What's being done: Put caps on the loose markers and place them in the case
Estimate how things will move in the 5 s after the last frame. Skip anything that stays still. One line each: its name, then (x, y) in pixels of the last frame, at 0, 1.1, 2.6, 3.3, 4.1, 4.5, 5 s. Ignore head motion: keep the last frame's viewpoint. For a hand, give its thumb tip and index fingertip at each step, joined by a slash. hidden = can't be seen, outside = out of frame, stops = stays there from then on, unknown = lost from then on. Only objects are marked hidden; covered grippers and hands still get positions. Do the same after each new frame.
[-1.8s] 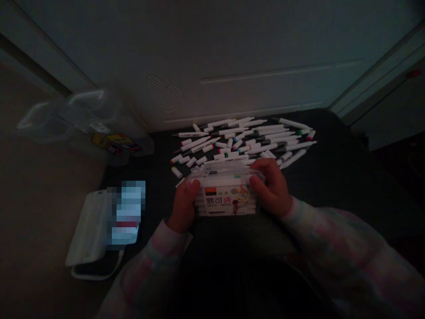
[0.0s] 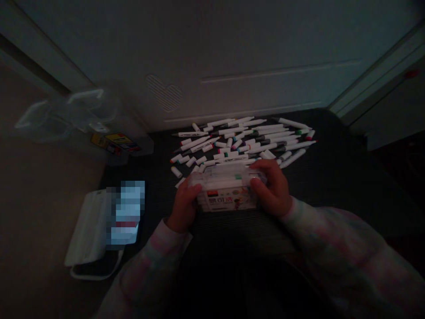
left hand: (202, 183)/(208, 177) (201, 185)/(205, 180) (188, 182)/(194, 185) (189, 183)/(194, 182) (199, 193)/(197, 181) (204, 193)/(199, 179) (206, 191)/(200, 180)
right hand: (250, 182)/(250, 170) (250, 183)/(249, 171) (247, 190)/(247, 178) (247, 190)/(246, 178) (244, 191)/(244, 178) (246, 188)/(245, 176) (247, 188)/(245, 177)

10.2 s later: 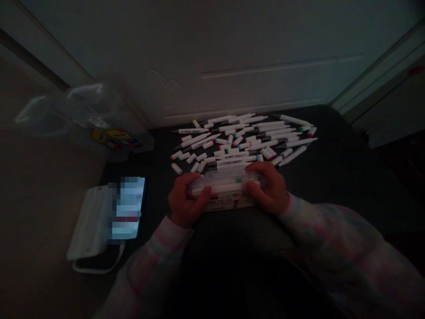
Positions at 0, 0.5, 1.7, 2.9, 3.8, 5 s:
left hand: (204, 185)/(200, 177) (204, 186)/(199, 175) (205, 186)/(199, 179) (205, 186)/(197, 179) (205, 186)/(197, 179) (213, 186)/(203, 173)

